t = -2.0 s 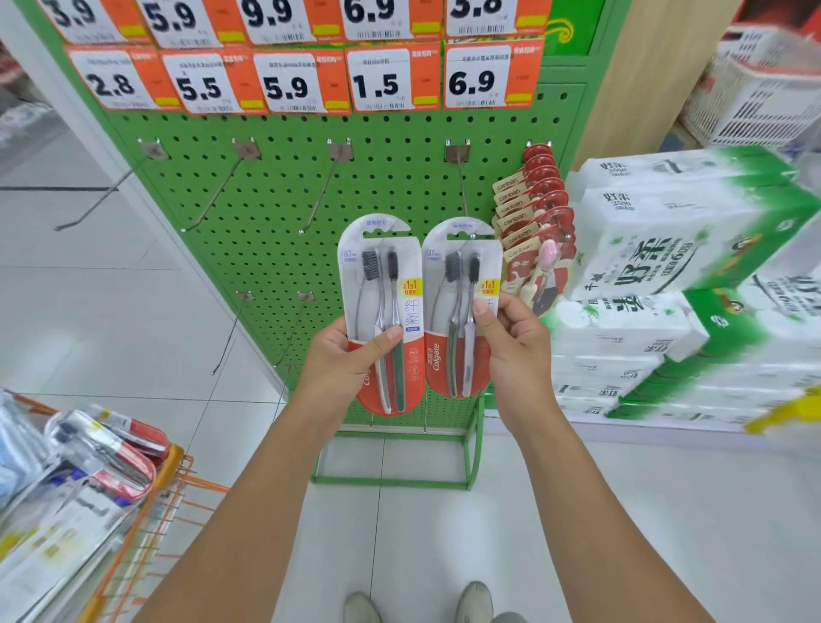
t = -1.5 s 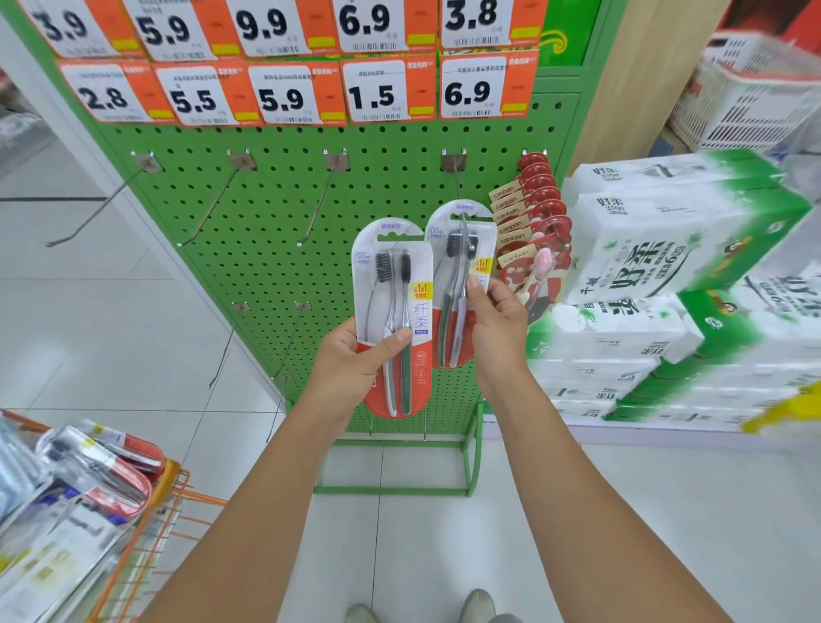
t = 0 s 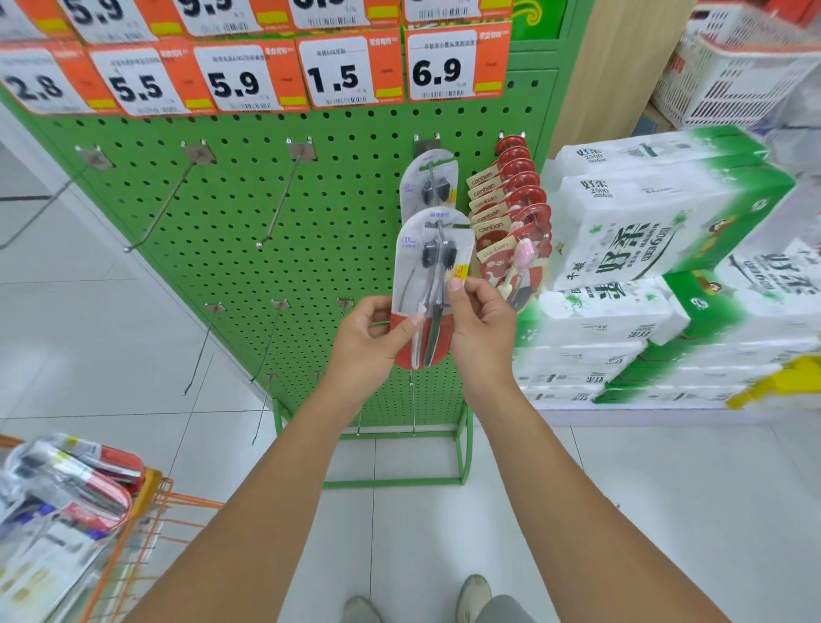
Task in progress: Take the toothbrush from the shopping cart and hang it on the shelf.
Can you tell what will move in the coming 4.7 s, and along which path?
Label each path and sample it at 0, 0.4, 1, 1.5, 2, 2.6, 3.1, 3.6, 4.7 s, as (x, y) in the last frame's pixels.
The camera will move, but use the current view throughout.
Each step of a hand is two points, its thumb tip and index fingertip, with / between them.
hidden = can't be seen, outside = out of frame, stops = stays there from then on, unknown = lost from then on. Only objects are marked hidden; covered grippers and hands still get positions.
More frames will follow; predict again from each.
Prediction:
red Colgate toothbrush twin pack: (430, 286) (422, 236) (421, 191) stops
red Colgate toothbrush twin pack: (71, 478) (71, 478) (71, 478) (71, 478) (80, 480) (48, 490) outside (18, 475) (341, 334)
red Colgate toothbrush twin pack: hidden hidden hidden hidden hidden hidden (44, 492) (10, 439) (436, 321)
left hand: (419, 313)/(407, 300) (376, 323)/(368, 317) (255, 403)/(256, 405) outside outside (15, 497)/(7, 501) outside outside/(4, 469) (372, 345)/(359, 325)
right hand: (453, 280)/(444, 289) (437, 231)/(435, 247) (326, 362)/(320, 371) outside (66, 480)/(68, 480) (33, 479)/(40, 485) (55, 477)/(69, 473) (37, 423)/(36, 431) (455, 309)/(446, 315)

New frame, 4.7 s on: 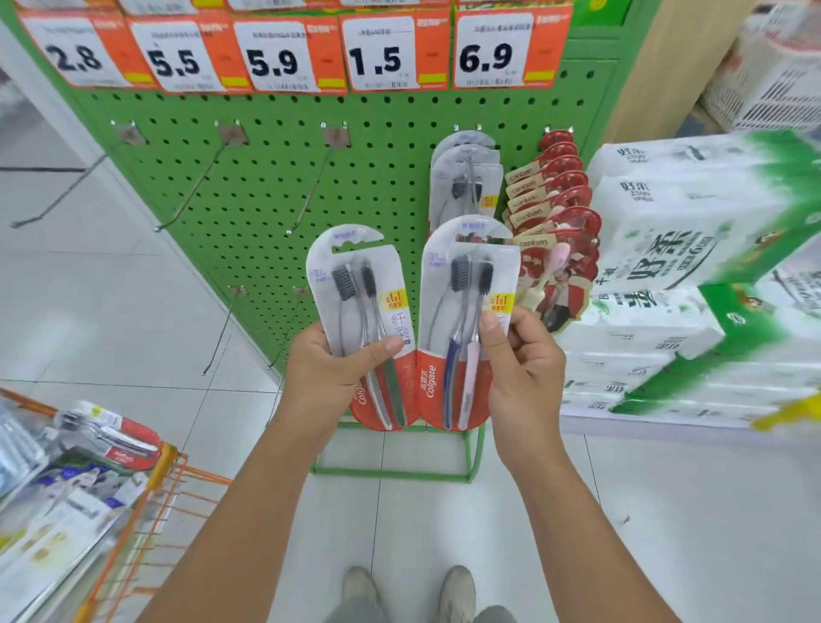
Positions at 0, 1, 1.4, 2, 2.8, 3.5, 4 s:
red Colgate toothbrush twin pack: (363, 328) (378, 328) (377, 331) (390, 323) (466, 316) (462, 236) (451, 232)
red Colgate toothbrush twin pack: (466, 322) (466, 273) (471, 285) (461, 241) (465, 198) (465, 198) hidden
left hand: (397, 342)/(384, 320) (395, 325)/(393, 316) (395, 326)/(394, 318) (401, 312)/(406, 310) (463, 309)/(475, 298) (449, 228)/(433, 252) (290, 379)/(288, 386)
right hand: (487, 311)/(477, 316) (485, 267)/(473, 273) (488, 282)/(479, 285) (474, 239)/(464, 265) (499, 291)/(486, 294) (480, 247)/(478, 241) (335, 382)/(330, 382)

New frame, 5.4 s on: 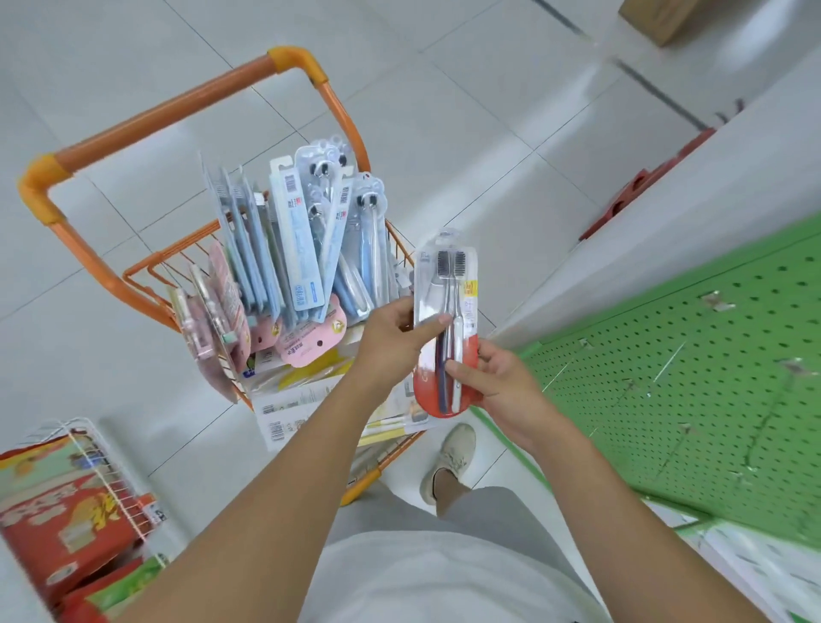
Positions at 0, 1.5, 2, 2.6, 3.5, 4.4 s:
red Colgate toothbrush twin pack: (445, 324) (363, 368) (474, 350) outside outside outside
red Colgate toothbrush twin pack: hidden (434, 307) (563, 373) outside outside outside
left hand: (446, 317)/(441, 311) (362, 358)/(363, 344) (478, 353)/(488, 338) outside outside outside
right hand: (446, 367)/(443, 349) (469, 342)/(466, 352) (555, 426)/(563, 379) outside outside outside

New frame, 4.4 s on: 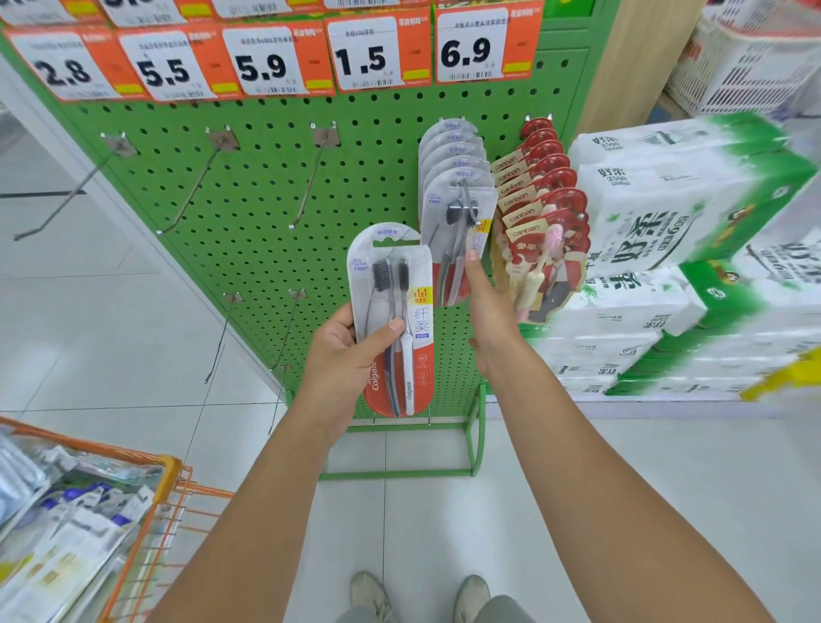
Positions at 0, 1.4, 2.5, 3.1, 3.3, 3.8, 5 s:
red Colgate toothbrush twin pack: (391, 320) (460, 254) hidden hidden hidden hidden hidden
red Colgate toothbrush twin pack: (457, 235) (458, 179) hidden hidden hidden hidden hidden
orange shopping cart: (77, 533) (77, 533) (77, 533) (39, 534) (28, 541) (27, 580) (27, 580)
left hand: (402, 326)/(398, 299) (441, 255)/(443, 276) outside outside outside (52, 615)/(73, 614) outside
right hand: (467, 240)/(457, 280) (477, 257)/(472, 281) (88, 586)/(91, 581) (114, 595)/(92, 604) (127, 598)/(118, 597) (102, 613)/(121, 606) outside

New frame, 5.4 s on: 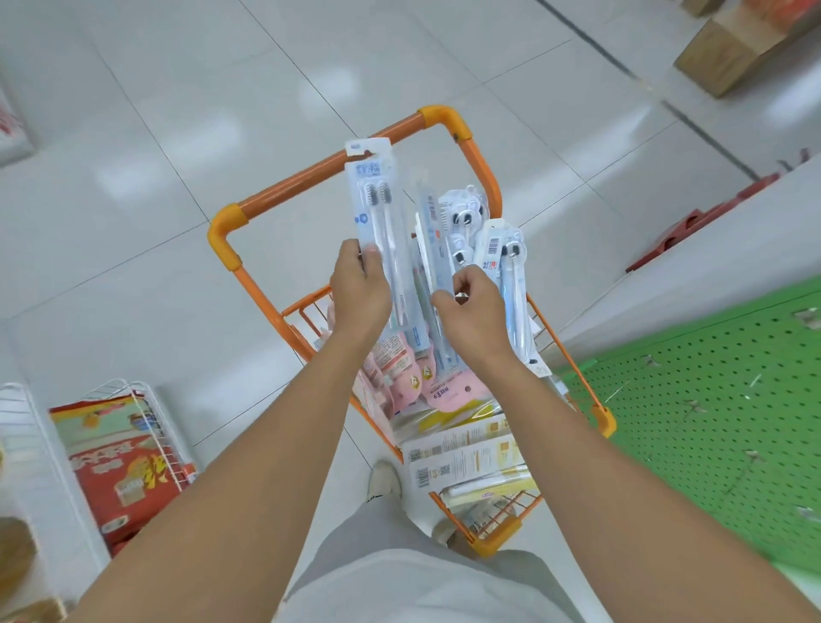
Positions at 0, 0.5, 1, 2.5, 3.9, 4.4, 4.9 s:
pale blue toothbrush twin pack: (382, 238) (534, 277) outside outside outside outside outside
pale blue toothbrush twin pack: (436, 276) (658, 310) outside outside hidden hidden hidden
left hand: (366, 243)/(374, 265) (566, 282)/(541, 269) outside outside outside outside (729, 481)/(714, 482)
right hand: (439, 297)/(457, 297) (617, 281)/(614, 335) outside outside outside outside (797, 549)/(777, 552)

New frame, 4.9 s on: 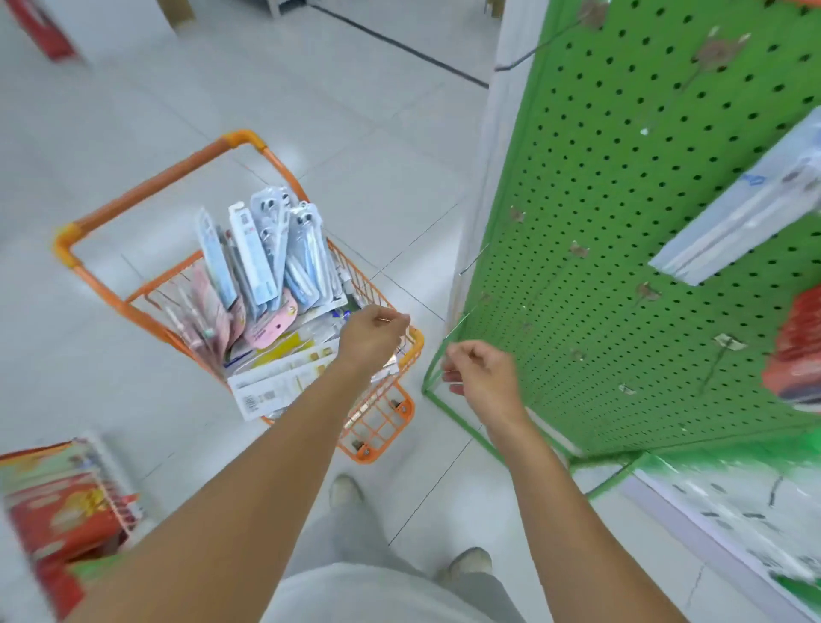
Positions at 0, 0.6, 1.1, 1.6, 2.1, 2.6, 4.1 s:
pale blue toothbrush twin pack: (216, 257) (216, 257) (217, 246) (208, 246) (215, 235) (334, 208) (682, 318)
pale blue single toothbrush pack: (251, 253) (251, 253) (249, 241) (256, 256) (249, 239) (367, 203) (576, 274)
left hand: (408, 319)/(404, 324) (210, 257)/(184, 256) (223, 264)/(220, 274) (189, 261)/(202, 256) (211, 264)/(213, 244) (318, 237)/(337, 222) (606, 279)/(603, 265)
right hand: (453, 352)/(447, 361) (233, 265)/(261, 253) (236, 267)/(256, 249) (253, 280)/(267, 256) (248, 258)/(253, 248) (337, 223)/(364, 253) (716, 288)/(738, 258)

